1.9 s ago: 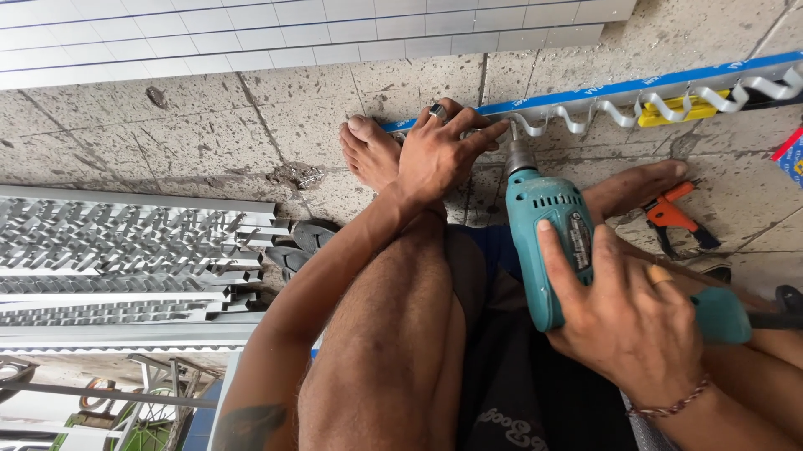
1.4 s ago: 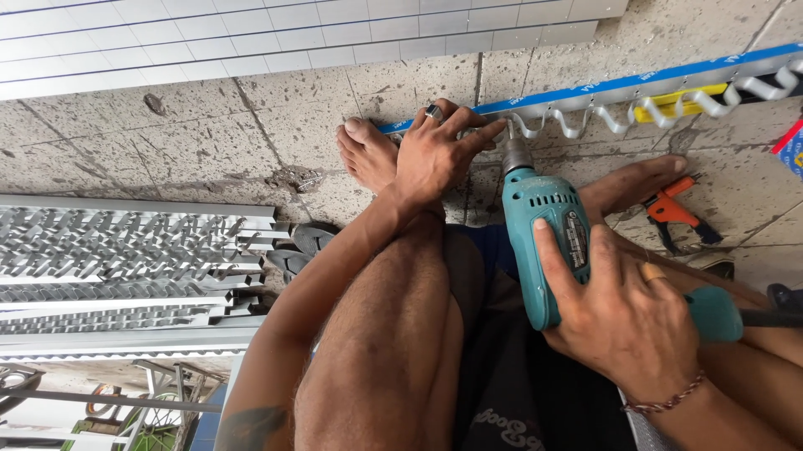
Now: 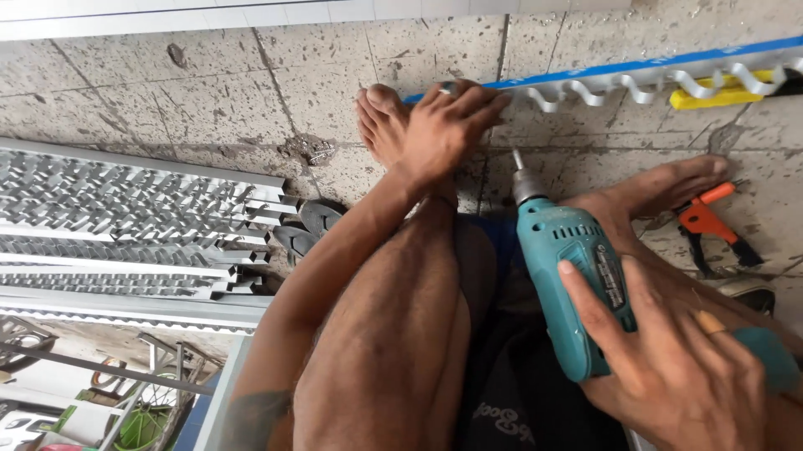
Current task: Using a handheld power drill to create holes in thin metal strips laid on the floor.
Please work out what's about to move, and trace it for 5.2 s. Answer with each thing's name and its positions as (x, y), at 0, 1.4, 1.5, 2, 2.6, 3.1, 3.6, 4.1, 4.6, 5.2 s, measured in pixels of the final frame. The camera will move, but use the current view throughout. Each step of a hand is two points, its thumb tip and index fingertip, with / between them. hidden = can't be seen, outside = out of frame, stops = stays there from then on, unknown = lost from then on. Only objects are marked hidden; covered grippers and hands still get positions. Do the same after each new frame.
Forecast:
teal power drill: (575, 276) (592, 222) (591, 224) (586, 221) (580, 219) (580, 221) (582, 221) (574, 212) (575, 244) (526, 224)
blue-edged metal rail with wavy strip attached: (609, 79) (614, 75) (614, 76) (614, 76) (621, 73) (622, 76) (622, 77) (618, 76) (583, 83) (542, 84)
left hand: (495, 114)/(508, 93) (513, 108)/(530, 83) (512, 109)/(530, 83) (513, 112)/(526, 85) (514, 111)/(530, 83) (514, 114)/(529, 86) (513, 113)/(529, 86) (510, 110)/(525, 85) (491, 123)/(506, 87) (455, 113)/(458, 95)
right hand: (617, 350)/(570, 268) (599, 289)/(595, 214) (599, 290)/(595, 216) (577, 271)/(591, 200) (585, 274)/(580, 200) (587, 279)/(580, 198) (592, 281)/(580, 200) (589, 272)/(567, 189) (587, 324)/(577, 237) (522, 270)/(533, 214)

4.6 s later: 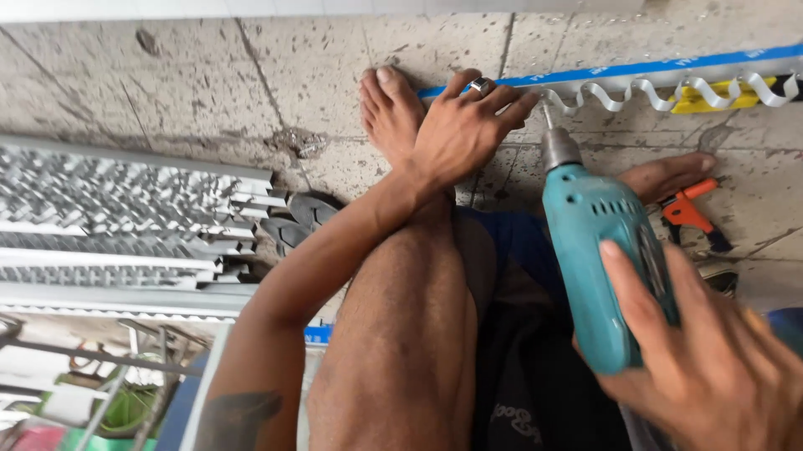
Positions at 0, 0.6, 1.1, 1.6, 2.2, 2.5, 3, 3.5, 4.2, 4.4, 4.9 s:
teal power drill: (606, 257) (553, 233) (553, 226) (546, 222) (551, 220) (547, 219) (551, 211) (527, 210) (515, 213) (516, 210) (523, 203)
blue-edged metal rail with wavy strip attached: (615, 83) (572, 83) (577, 80) stops
left hand: (511, 120)/(531, 83) (476, 109)/(479, 89) (482, 111)/(475, 91) (483, 113)/(485, 82) (480, 110)/(487, 83) (482, 110)/(485, 83) (480, 109)/(485, 82) (471, 107)/(486, 81) stops
right hand: (614, 338)/(612, 253) (546, 279)/(563, 225) (551, 276)/(560, 215) (570, 279)/(542, 210) (577, 283)/(547, 213) (569, 282)/(546, 213) (551, 263)/(559, 187) (549, 260)/(518, 183) (536, 243)/(504, 186) (539, 237)/(503, 184) (548, 238)/(513, 178)

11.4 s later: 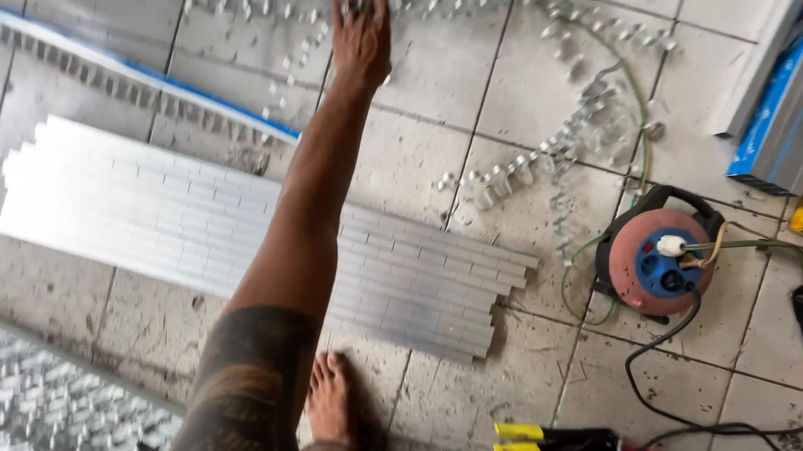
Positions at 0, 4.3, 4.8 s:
loose wavy metal strip: hidden (312, 270) (357, 248)

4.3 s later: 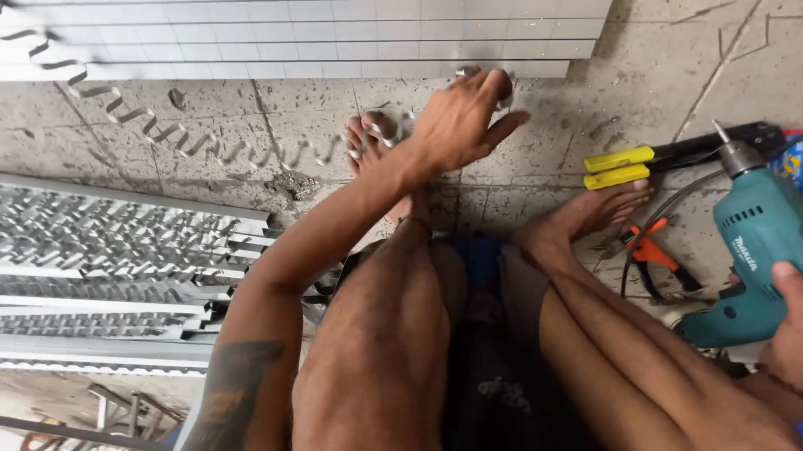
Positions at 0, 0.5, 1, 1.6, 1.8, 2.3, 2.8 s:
teal power drill: hidden hidden (700, 202) (647, 157) (643, 157) (633, 155) (606, 174)
loose wavy metal strip: (232, 150) (279, 85) (307, 94) (310, 96) (315, 95) (312, 103) (319, 98)
left hand: (511, 106)/(501, 96) (519, 85)/(519, 75) (513, 85)/(522, 66) (508, 90)/(516, 69) (506, 86)/(513, 70) (501, 83)/(505, 72) (508, 84)/(509, 72)

